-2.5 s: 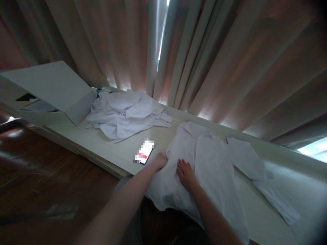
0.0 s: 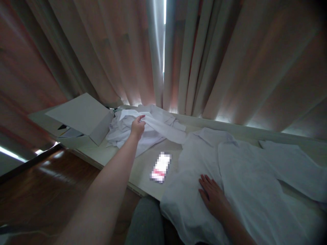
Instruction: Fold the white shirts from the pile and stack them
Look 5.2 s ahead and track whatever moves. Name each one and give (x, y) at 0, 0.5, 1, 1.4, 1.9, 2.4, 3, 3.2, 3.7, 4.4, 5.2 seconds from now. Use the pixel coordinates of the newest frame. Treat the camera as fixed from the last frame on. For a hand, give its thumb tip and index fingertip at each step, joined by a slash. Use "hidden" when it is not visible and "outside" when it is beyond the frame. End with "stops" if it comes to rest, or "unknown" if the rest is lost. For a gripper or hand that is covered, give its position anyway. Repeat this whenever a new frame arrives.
white long-sleeved collared shirt: hidden (224, 180) (222, 186) (222, 186) (221, 186) (220, 183) (220, 184) (220, 182) (222, 184) (224, 184) (217, 177)
right hand: (201, 192)/(199, 180) (201, 192)/(198, 180) (209, 194)/(205, 182) (228, 218)/(225, 201) (225, 213)/(222, 205) (217, 195)/(218, 195) (215, 205)/(218, 208) (221, 210)/(222, 217) (221, 222)/(224, 229) (225, 221)/(226, 230) (228, 218)/(231, 202)

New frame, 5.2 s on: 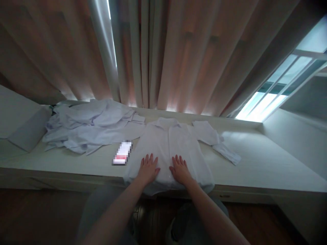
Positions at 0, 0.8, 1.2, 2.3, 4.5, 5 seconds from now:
left hand: (158, 169)/(157, 159) (166, 146)/(164, 141) (166, 144)/(164, 137) (159, 144)/(156, 136) stops
right hand: (171, 168)/(173, 159) (174, 146)/(175, 139) (172, 144)/(173, 138) (167, 131)/(166, 130) unknown

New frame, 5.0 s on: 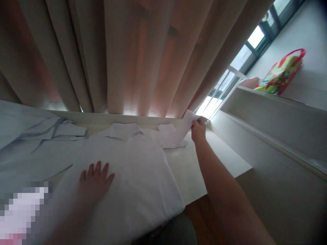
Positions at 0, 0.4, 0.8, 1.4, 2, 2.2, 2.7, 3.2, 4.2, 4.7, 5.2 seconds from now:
white long-sleeved collared shirt: (128, 176) (124, 176) (126, 178) (126, 181) (125, 183) (125, 183) (126, 180) (126, 180) (118, 181) (120, 180) (118, 188)
left hand: (113, 176)/(107, 164) (110, 176)/(105, 165) (98, 179)/(100, 169) (98, 184)/(95, 175) (84, 177)/(86, 174) (85, 185)/(83, 174) (106, 191)/(103, 178) unknown
right hand: (193, 122)/(194, 120) (130, 163)/(125, 162) (110, 191)/(109, 180) (104, 200)/(102, 185) (128, 192)/(128, 177) (132, 186)/(132, 172) (135, 183)/(137, 168) (136, 180)/(139, 167) (138, 186)/(139, 170) (136, 184)/(139, 169) (135, 182)/(138, 168)

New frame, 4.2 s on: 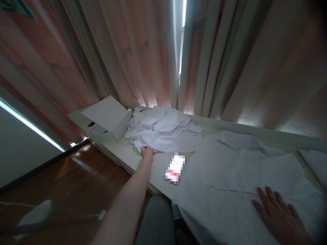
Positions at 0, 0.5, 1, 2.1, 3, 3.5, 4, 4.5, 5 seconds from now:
white long-sleeved collared shirt: (235, 184) (239, 184) (252, 191) (244, 192) (240, 188) (240, 189) (241, 186) (239, 185) (238, 185)
left hand: (150, 148)/(149, 145) (148, 140)/(146, 138) (213, 114)/(213, 106) (223, 171)/(225, 168) (203, 148)/(203, 147) (199, 150)/(199, 149) (201, 148)/(201, 147) (200, 150)/(199, 147) (213, 155)/(212, 146)
right hand: (258, 208)/(260, 191) (256, 204)/(260, 189) (258, 200)/(262, 187) unknown

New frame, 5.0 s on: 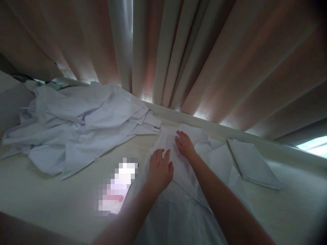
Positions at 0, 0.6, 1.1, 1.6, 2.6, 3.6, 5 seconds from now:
white long-sleeved collared shirt: (190, 187) (187, 186) (187, 186) (187, 186) (187, 186) (191, 192) (195, 214)
left hand: (171, 163)/(170, 152) (178, 170)/(173, 155) (179, 185)/(175, 167) (180, 195)/(177, 175) unknown
right hand: (176, 140)/(176, 132) (189, 165)/(190, 153) (212, 193)/(213, 177) (218, 208)/(219, 188) (224, 225)/(225, 202) outside outside

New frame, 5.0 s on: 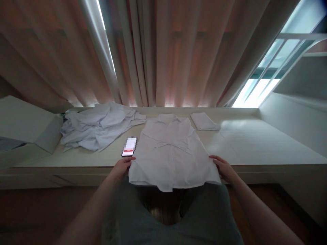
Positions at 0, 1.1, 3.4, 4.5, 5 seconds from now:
white long-sleeved collared shirt: (171, 150) (170, 145) (168, 127) (169, 137) (169, 137)
left hand: (135, 162)/(136, 159) (135, 158)/(136, 156) (146, 115)/(142, 115) unknown
right hand: (214, 161)/(209, 159) (212, 161)/(206, 158) (189, 116)/(192, 117) unknown

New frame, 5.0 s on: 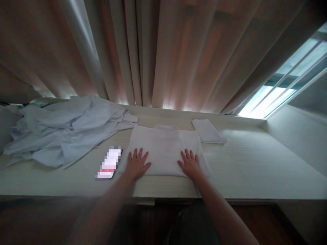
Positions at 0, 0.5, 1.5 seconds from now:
left hand: (150, 163)/(148, 153) (165, 170)/(164, 160) unknown

